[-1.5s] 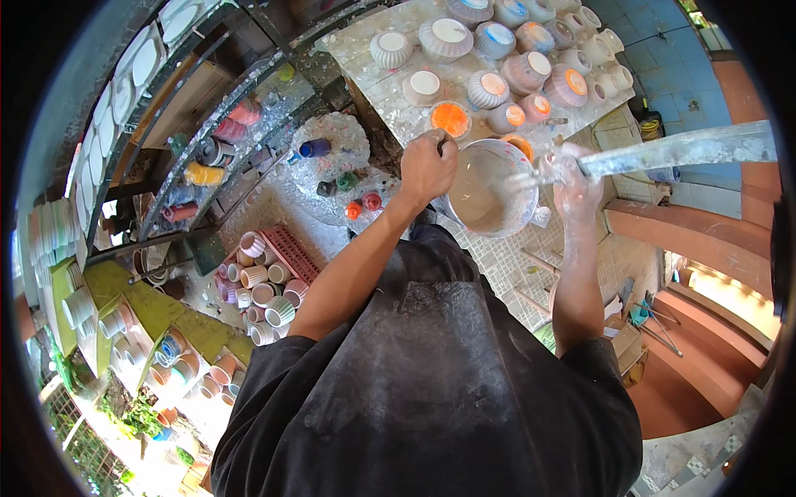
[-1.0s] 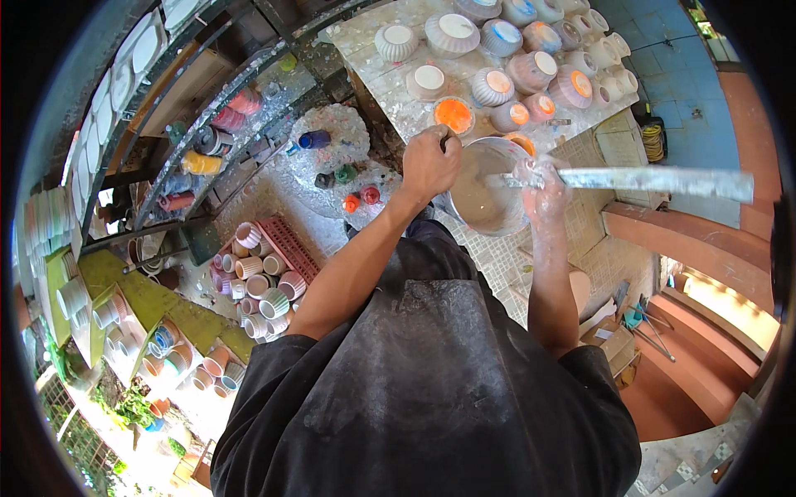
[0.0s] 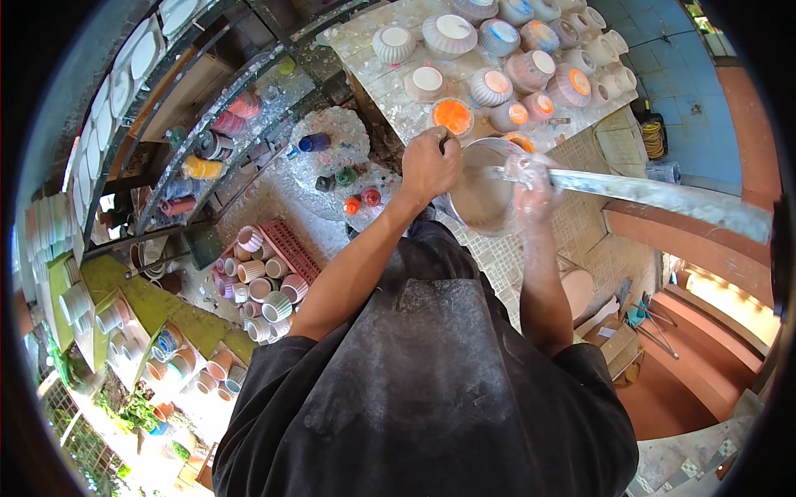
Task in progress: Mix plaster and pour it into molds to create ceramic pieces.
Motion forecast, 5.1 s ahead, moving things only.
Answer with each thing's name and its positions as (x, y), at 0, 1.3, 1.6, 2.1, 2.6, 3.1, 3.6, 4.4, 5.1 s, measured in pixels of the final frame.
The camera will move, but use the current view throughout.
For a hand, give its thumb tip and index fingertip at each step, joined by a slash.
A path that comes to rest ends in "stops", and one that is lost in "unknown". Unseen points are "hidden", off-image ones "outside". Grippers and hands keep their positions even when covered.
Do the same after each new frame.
long flat metal stirring stick: (587, 183) (595, 208) (591, 206) (572, 173) (587, 178) (592, 176) (587, 165) (583, 169) (583, 139)
right hand: (528, 162)/(526, 167) (535, 198)/(528, 202) (552, 182)/(546, 187) (513, 151)/(516, 150) (535, 159)/(533, 168) (536, 169)/(536, 168) (536, 157)/(535, 154) (522, 164)/(525, 176) (515, 148)/(518, 152)

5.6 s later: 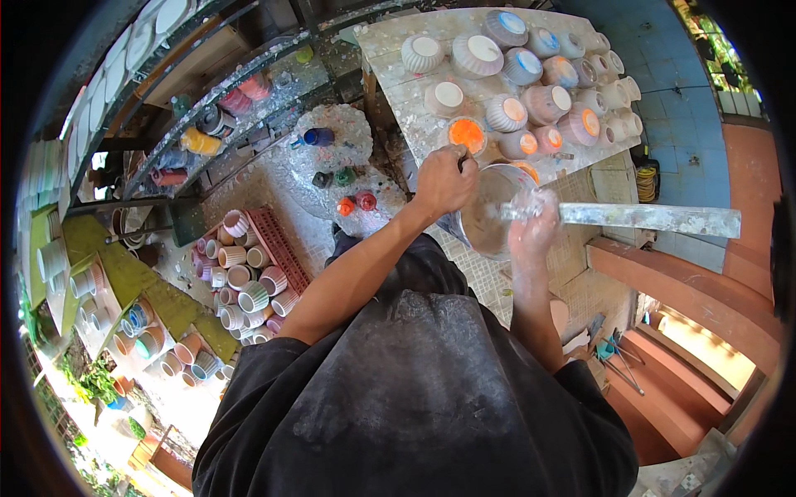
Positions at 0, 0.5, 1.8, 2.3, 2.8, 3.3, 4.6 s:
long flat metal stirring stick: (585, 214) (582, 232) (606, 219) (581, 238) (580, 219) (580, 214) (606, 228)
right hand: (544, 189)/(541, 194) (538, 197)/(534, 207) (582, 192)/(582, 193) (529, 218)/(526, 223) (522, 206)/(523, 212) (522, 194)/(519, 202) (599, 199)/(589, 217)

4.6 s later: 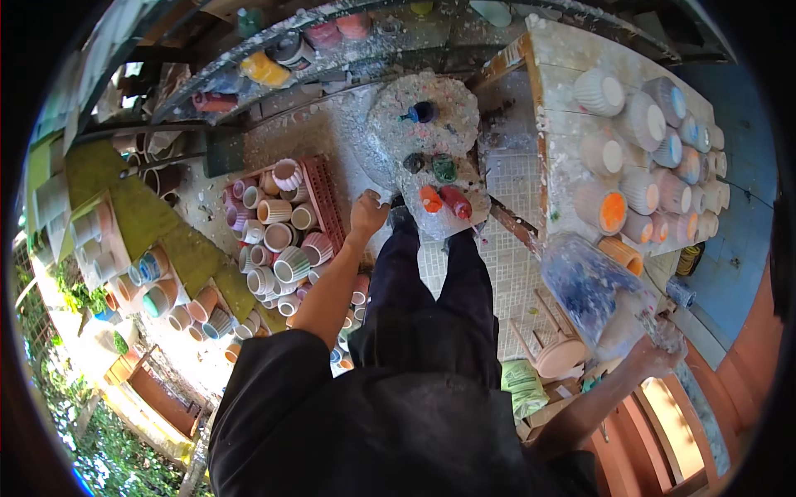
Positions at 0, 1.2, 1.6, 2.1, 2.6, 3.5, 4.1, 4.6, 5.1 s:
long flat metal stirring stick: (678, 363) (674, 366) (672, 375) (667, 383) (653, 369) (663, 381) (657, 382) (670, 411) (682, 385)
blue pigment bottle: (420, 112) (420, 112) (420, 112) (426, 110) (460, 123) (603, 357) (605, 349) (613, 353) (600, 332)
left hand: (385, 206)/(377, 199) (425, 179)/(418, 151) (409, 169)/(404, 142) (436, 126)/(431, 105) (464, 144)/(457, 106) (588, 370)/(598, 322) (593, 361)/(591, 316) (597, 368)/(612, 319) (586, 354)/(603, 296)
right hand: (685, 337)/(672, 348) (677, 337)/(665, 361) (673, 344)/(662, 365) (673, 354)/(658, 374) (649, 341)/(645, 337) (649, 364)/(650, 362) (642, 362)/(642, 360) (660, 397)/(670, 394) (680, 360)/(680, 359)

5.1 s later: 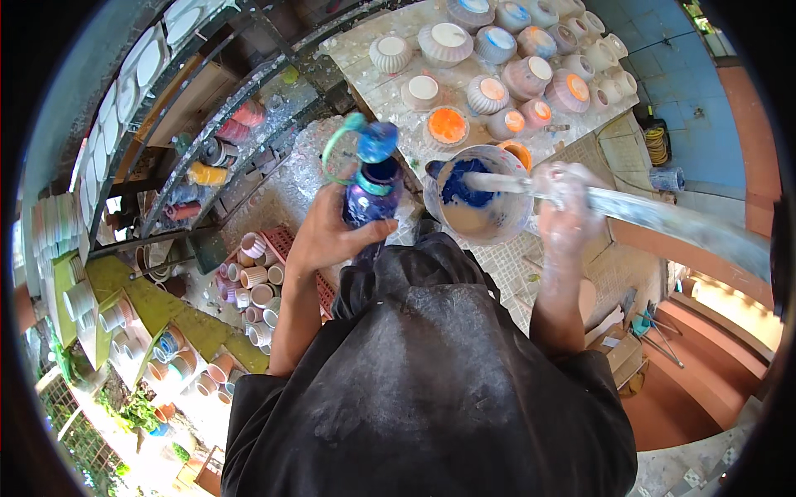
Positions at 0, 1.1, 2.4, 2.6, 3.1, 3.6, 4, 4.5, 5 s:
long flat metal stirring stick: (599, 201) (568, 226) (532, 223) (539, 234) (587, 282) (617, 279) (600, 395) (582, 364) (580, 449)
blue pigment bottle: (372, 199) (305, 152) (323, 154) stops
left hand: (394, 228)/(382, 177) (313, 155)/(302, 147) (321, 175)/(311, 163) (305, 187)/(296, 181) (318, 251)/(317, 244) (400, 250)/(407, 249) (542, 284)/(558, 283) (528, 272)/(530, 271) (520, 283)/(522, 281)
right hand: (562, 177)/(559, 176) (584, 214)/(579, 238) (533, 218)/(522, 218) (527, 230)/(519, 222) (577, 255)/(574, 249) (556, 211)/(558, 210) (585, 344)/(576, 340) (616, 387)/(599, 353) (563, 387)/(558, 374)

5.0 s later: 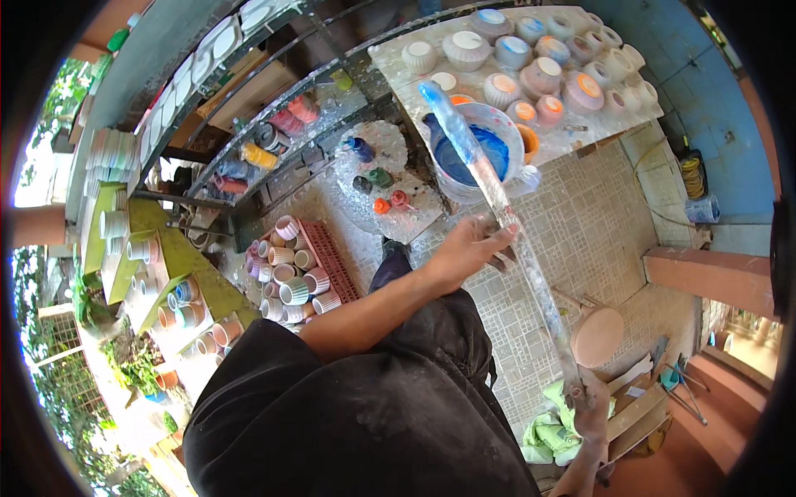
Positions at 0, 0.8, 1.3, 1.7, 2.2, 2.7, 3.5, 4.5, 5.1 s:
long flat metal stirring stick: (510, 230) (363, 113) (372, 125) (368, 132) (385, 131) stops
plastic mixing pitcher: (474, 150) (474, 150) (474, 150) (474, 150) (474, 150) (482, 157) (449, 162) (611, 143) (601, 148)
left hand: (509, 225)/(516, 231) (312, 328)/(312, 332) (301, 322)/(305, 326) (296, 325)/(300, 328) (305, 320)/(306, 322) (338, 252)/(342, 260) (417, 199)/(410, 191) (523, 170)/(508, 128) (520, 166)/(508, 126)
right hand: (567, 386)/(564, 373) (442, 223)/(436, 210) (431, 203)/(427, 193) (424, 201)/(422, 195) (446, 249)/(449, 251) (572, 210)/(563, 193) (495, 193)/(493, 186) (665, 221)/(669, 211) (651, 210)/(649, 202)

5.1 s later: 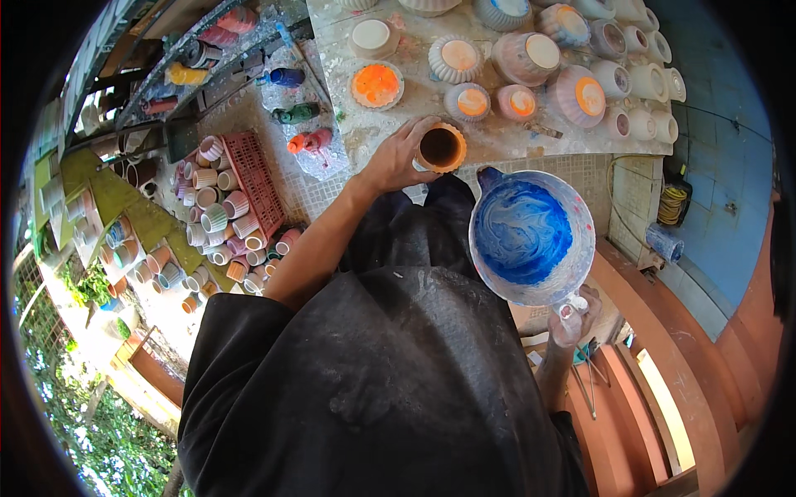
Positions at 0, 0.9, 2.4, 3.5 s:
plastic mixing pitcher: (531, 237) (513, 216) (524, 201) (507, 196)
left hand: (438, 172)/(438, 119) (425, 143)/(416, 127) (444, 172)/(439, 121) unknown
right hand: (559, 312)/(572, 290) (553, 274)/(555, 271) (568, 258)/(575, 250) (553, 244)/(557, 259)

